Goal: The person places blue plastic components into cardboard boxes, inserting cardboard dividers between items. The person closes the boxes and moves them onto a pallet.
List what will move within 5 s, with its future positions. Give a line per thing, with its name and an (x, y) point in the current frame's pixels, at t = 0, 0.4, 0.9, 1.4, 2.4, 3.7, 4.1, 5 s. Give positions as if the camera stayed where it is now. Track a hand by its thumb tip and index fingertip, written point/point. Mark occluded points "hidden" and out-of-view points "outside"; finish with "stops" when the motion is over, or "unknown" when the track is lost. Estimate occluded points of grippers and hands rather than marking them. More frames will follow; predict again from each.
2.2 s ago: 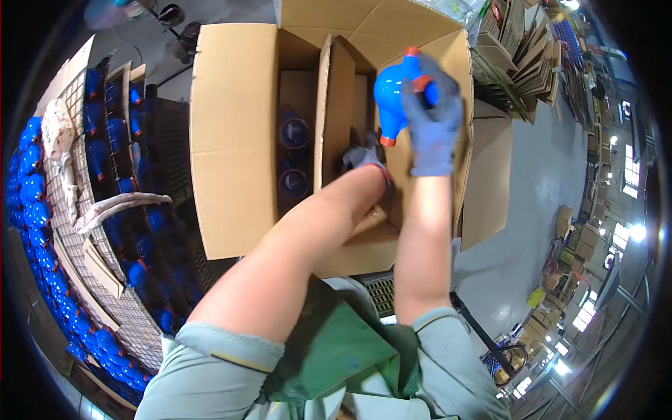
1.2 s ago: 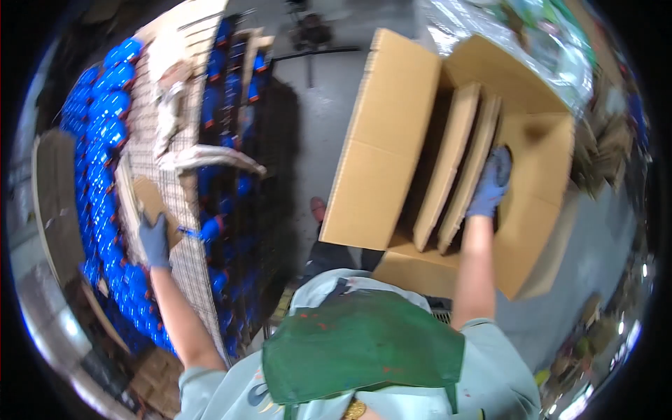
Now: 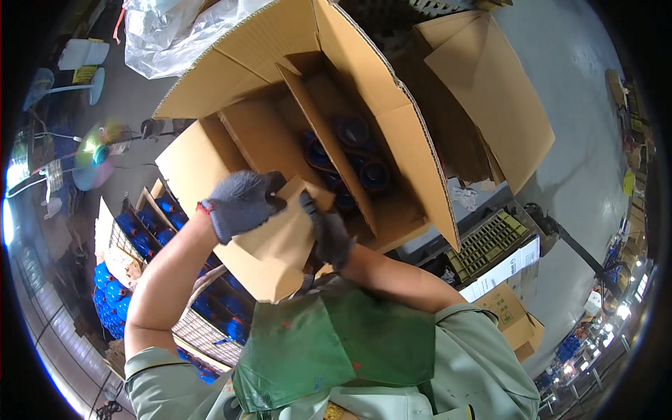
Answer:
small bunch of cardboard pieces: (289, 224) (351, 192) hidden hidden hidden hidden hidden hidden
blue housing with red rims: hidden hidden hidden (152, 326) (249, 115) hidden (257, 134) (257, 134)
blue housing with red rims: hidden hidden hidden hidden hidden (147, 307) (268, 145) hidden
left hand: (281, 196)/(282, 179) (312, 137)/(316, 127) (239, 252)/(232, 225) (155, 323)/(156, 330) (311, 243)/(313, 217) (155, 331)/(162, 332) (302, 268)/(317, 243) (169, 266)/(163, 255)
right hand: (305, 197)/(298, 195) (348, 207)/(343, 184) (338, 97)/(338, 90) (246, 221)/(230, 210) (258, 131)/(258, 98) (231, 209)/(213, 180) (274, 109)/(240, 119) (298, 92)/(299, 77)

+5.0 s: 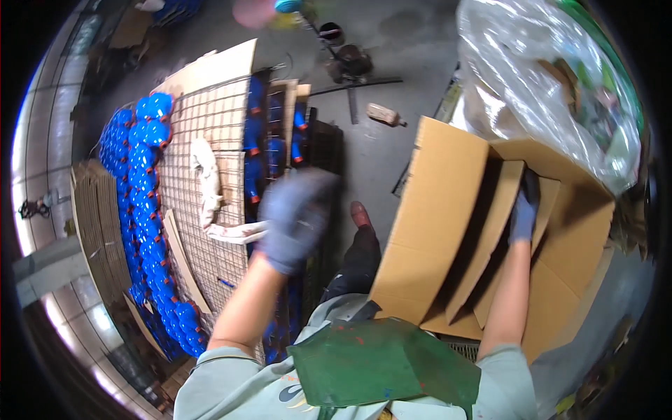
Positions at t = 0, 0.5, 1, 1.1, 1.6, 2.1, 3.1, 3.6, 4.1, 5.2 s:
blue housing with red rims: (155, 132) (162, 149) (499, 264) (554, 297) (557, 216) hidden hidden hidden hidden hidden
stained plastic bottle: (384, 114) (384, 114) (384, 114) (384, 114) (384, 114) (384, 114) (384, 114) (387, 109) (381, 171) (158, 228)
long cardboard divider: (514, 252) (514, 252) (514, 252) (514, 252) (467, 226) (504, 218) stops
left hand: (310, 205)/(314, 187) (160, 160)/(164, 163) (439, 271)/(459, 230) (512, 262)/(533, 247) (500, 233)/(505, 223) (504, 274)/(514, 256) (391, 147)/(388, 143) (391, 119)/(396, 102) (385, 178)/(374, 167) (167, 221)/(148, 227)
right hand: (518, 186)/(523, 173) (429, 227)/(436, 194) (541, 277)/(531, 220) (583, 303)/(573, 255) (538, 218)/(554, 203) (510, 181)/(511, 181) (454, 230)/(489, 218) (449, 226)/(481, 218) (451, 225)/(483, 209) (428, 269)/(450, 246)

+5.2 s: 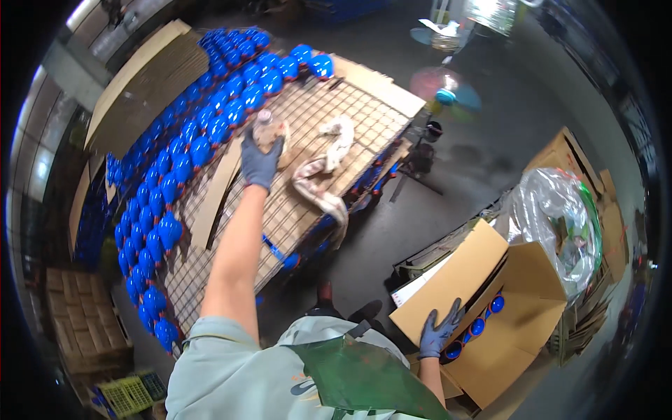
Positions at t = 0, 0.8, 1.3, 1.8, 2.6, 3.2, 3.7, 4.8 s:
blue housing with red rims: hidden (243, 225) (466, 322) hidden hidden (443, 326) stops
blue housing with red rims: hidden hidden hidden hidden (207, 310) (480, 358) (465, 333) hidden
blue housing with red rims: hidden hidden hidden hidden (150, 247) (205, 289) (369, 331) hidden
left hand: (280, 138)/(251, 125) (219, 213)/(253, 214) (405, 353)/(413, 345) (278, 329)/(280, 319) (194, 312)/(191, 294) (205, 288)/(197, 270) (373, 338)/(370, 304) (440, 354)/(449, 348)
right hand: (436, 312)/(461, 300) (438, 315)/(465, 307) (488, 328)/(494, 318) (455, 303)/(447, 296) (243, 304)/(240, 283) (499, 354)/(496, 335) (461, 326)/(470, 321) (453, 334)/(459, 329)

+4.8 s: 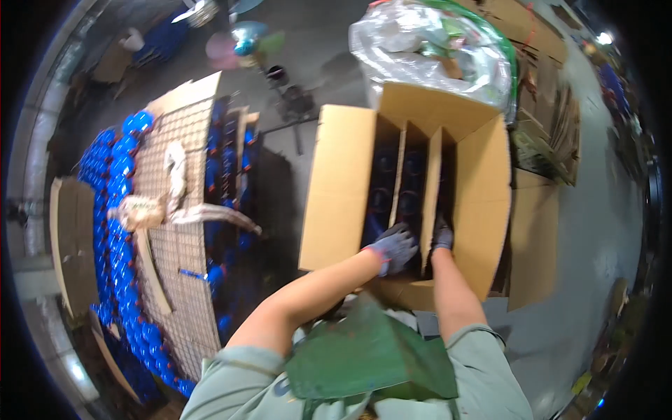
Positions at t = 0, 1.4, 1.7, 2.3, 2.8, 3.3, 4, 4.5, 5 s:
stack of small cardboard pieces: hidden (420, 88) (414, 79) (430, 128) (390, 277) (405, 266) (415, 269) (423, 289) (190, 267)
left hand: (405, 260)/(412, 247) (428, 89)/(430, 82) (420, 78)/(421, 76) (381, 118)/(385, 95) (369, 213)/(377, 207) (399, 235)/(400, 219) (434, 242)/(436, 229) (440, 266)/(452, 244) (185, 265)/(179, 257)
right hand: (420, 227)/(426, 218) (416, 275)/(428, 265) (414, 269)/(423, 262) (434, 229)/(458, 187) (406, 270)/(399, 250) (421, 278)/(420, 266) (428, 280)/(429, 263) (429, 293)/(432, 280) (340, 240)/(345, 213)

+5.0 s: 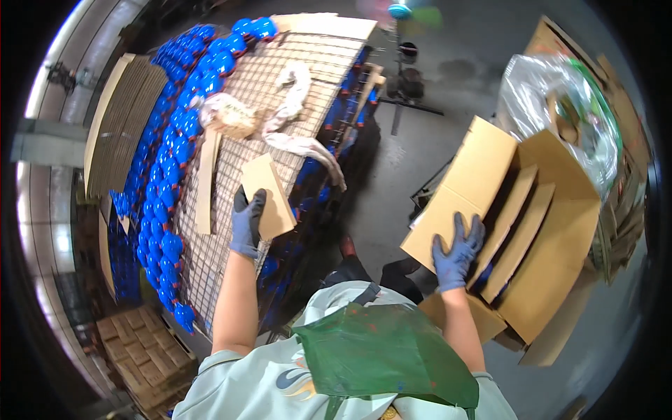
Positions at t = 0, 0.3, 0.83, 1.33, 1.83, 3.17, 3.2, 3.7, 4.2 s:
stack of small cardboard pieces: (268, 196) (250, 192) stops
blue housing with red rims: hidden (172, 172) (199, 178) (509, 241) hidden (485, 215) stops
blue housing with red rims: hidden hidden hidden hidden hidden (409, 259) (444, 273) (526, 222) hidden
left hand: (265, 192)/(257, 180) (187, 168)/(178, 169) (183, 201)/(196, 203) (405, 256)/(418, 251) (337, 276)/(343, 264) (350, 264)/(365, 277) (385, 280)/(397, 291) (483, 253)/(486, 247) (379, 281)/(385, 265)
right hand: (439, 238)/(459, 216) (451, 239)/(467, 215) (450, 240)/(468, 219) (547, 242)/(535, 220) (492, 174)/(493, 176) (458, 255)/(471, 217) (489, 260)/(485, 220) (535, 210)/(541, 208) (518, 210)/(516, 206)

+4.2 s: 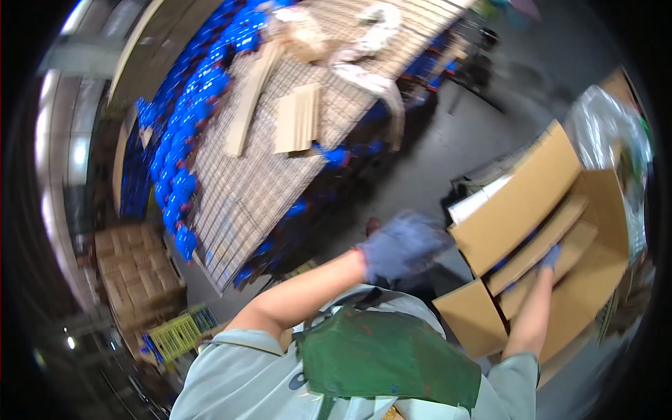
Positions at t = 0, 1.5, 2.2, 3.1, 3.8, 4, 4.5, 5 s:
stack of small cardboard pieces: (298, 119) (298, 119) (298, 119) (492, 237) (494, 252) (491, 263) (497, 259) (493, 283)
blue housing with red rims: hidden (582, 314) hidden (544, 276) stops
left hand: (418, 258)/(431, 242) (568, 312)/(568, 315) (509, 287)/(522, 283) (529, 260)/(549, 214) (552, 247)/(555, 234) (574, 233)/(578, 233) (563, 268)/(564, 265) (558, 295)/(565, 287)
right hand: (553, 230)/(552, 225) (591, 315)/(599, 311) (547, 264)/(548, 255) (535, 252)/(534, 230) (528, 296)/(534, 284) (540, 292)/(541, 278) (538, 291)/(538, 286) (527, 308)/(531, 297)

